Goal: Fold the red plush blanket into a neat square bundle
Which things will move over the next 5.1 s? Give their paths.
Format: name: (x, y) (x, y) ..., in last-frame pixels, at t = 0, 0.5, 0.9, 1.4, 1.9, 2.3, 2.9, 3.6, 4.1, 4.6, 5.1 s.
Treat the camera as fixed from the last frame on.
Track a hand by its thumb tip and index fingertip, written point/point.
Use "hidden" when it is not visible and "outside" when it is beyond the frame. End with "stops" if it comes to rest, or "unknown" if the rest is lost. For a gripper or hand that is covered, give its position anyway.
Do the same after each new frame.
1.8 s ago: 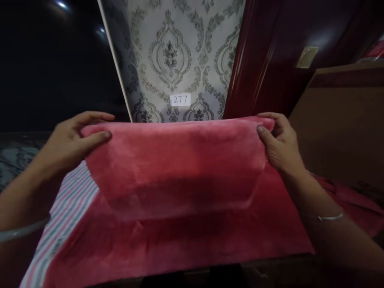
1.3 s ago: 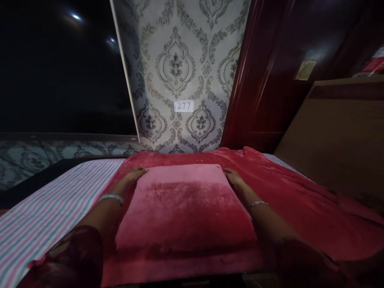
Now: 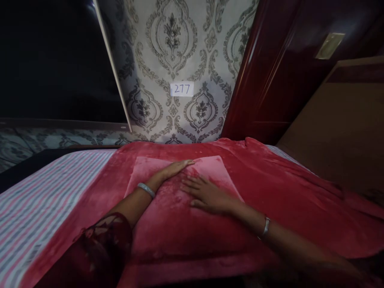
left hand: (189, 162)/(195, 162) (183, 165)/(181, 160) (151, 159)/(148, 155) (158, 196)/(152, 178) (160, 191)/(153, 174) (169, 180)/(172, 167) (163, 211)/(167, 187) (127, 206)/(125, 189) (162, 245)/(164, 210) (129, 225)/(137, 204) (168, 199)/(171, 181)
right hand: (188, 204)/(179, 187) (209, 167)/(208, 159) (206, 164)/(205, 156) (180, 179)/(175, 169) (200, 164)/(200, 155) (186, 200)/(183, 181) (201, 211)/(199, 188) (225, 202)/(221, 185) (221, 223)/(214, 201) (237, 210)/(230, 195) (201, 195)/(197, 180)

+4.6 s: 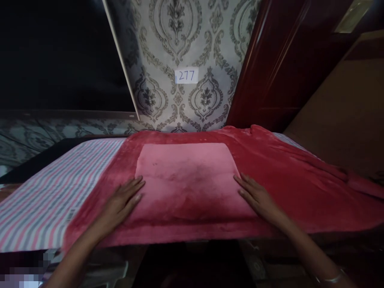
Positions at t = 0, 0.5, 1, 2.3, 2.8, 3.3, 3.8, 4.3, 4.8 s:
folded red plush blanket: (187, 180) (187, 180) (187, 180) (187, 180) (190, 184) (186, 182) (184, 158) (188, 166) (187, 166)
left hand: (142, 196)/(148, 181) (175, 178)/(177, 163) (153, 165)/(151, 155) (150, 148)/(150, 148) unknown
right hand: (238, 188)/(232, 176) (204, 176)/(201, 163) (213, 167)/(211, 157) (218, 150)/(219, 146) (223, 146)/(219, 151) (221, 148)/(220, 150) (229, 126)/(229, 127) (241, 185)/(234, 179) (232, 174)/(226, 161)

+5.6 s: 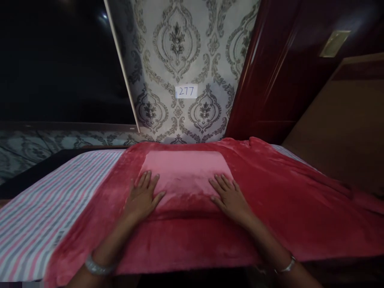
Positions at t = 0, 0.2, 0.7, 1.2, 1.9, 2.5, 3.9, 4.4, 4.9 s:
left hand: (164, 191)/(159, 176) (161, 192)/(154, 177) (160, 191)/(154, 177) (165, 180)/(156, 168) (166, 160)/(159, 155) (157, 159)/(156, 155) (184, 198)/(183, 180) (163, 189)/(158, 176) (151, 194)/(150, 182)
right hand: (209, 196)/(208, 181) (215, 196)/(214, 181) (215, 195)/(214, 181) (216, 181)/(213, 171) (203, 167)/(203, 159) (203, 166)/(204, 159) (195, 194)/(191, 179) (216, 183)/(215, 172) (222, 187)/(219, 176)

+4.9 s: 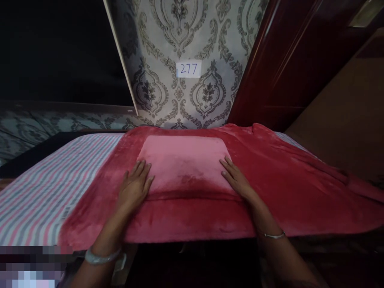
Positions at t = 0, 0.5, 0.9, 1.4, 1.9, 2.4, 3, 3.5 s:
left hand: (151, 176)/(149, 166) (143, 196)/(146, 177) (141, 193)/(146, 176) (134, 196)/(142, 181) (190, 202)/(191, 177) (162, 179)/(164, 167) (177, 178)/(174, 160) (153, 164)/(147, 151)
right hand: (221, 172)/(219, 161) (234, 191)/(223, 178) (232, 196)/(228, 175) (240, 195)/(230, 180) (194, 199)/(188, 179) (216, 180)/(211, 167) unknown

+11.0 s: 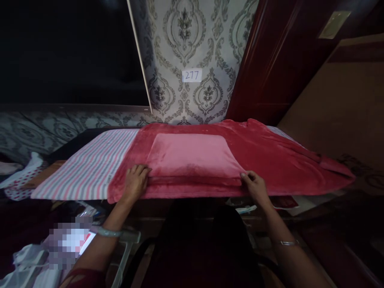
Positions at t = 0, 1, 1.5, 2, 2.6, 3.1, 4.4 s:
left hand: (147, 174)/(152, 170) (148, 178)/(141, 179) (143, 177)/(141, 180) (152, 166)/(148, 171) (147, 168)/(142, 165) (144, 184)/(150, 167) unknown
right hand: (239, 173)/(241, 178) (238, 181)/(240, 182) (242, 179)/(244, 184) (235, 171)/(234, 173) (234, 176)/(237, 168) (233, 183)/(228, 169) (239, 160)/(236, 160)

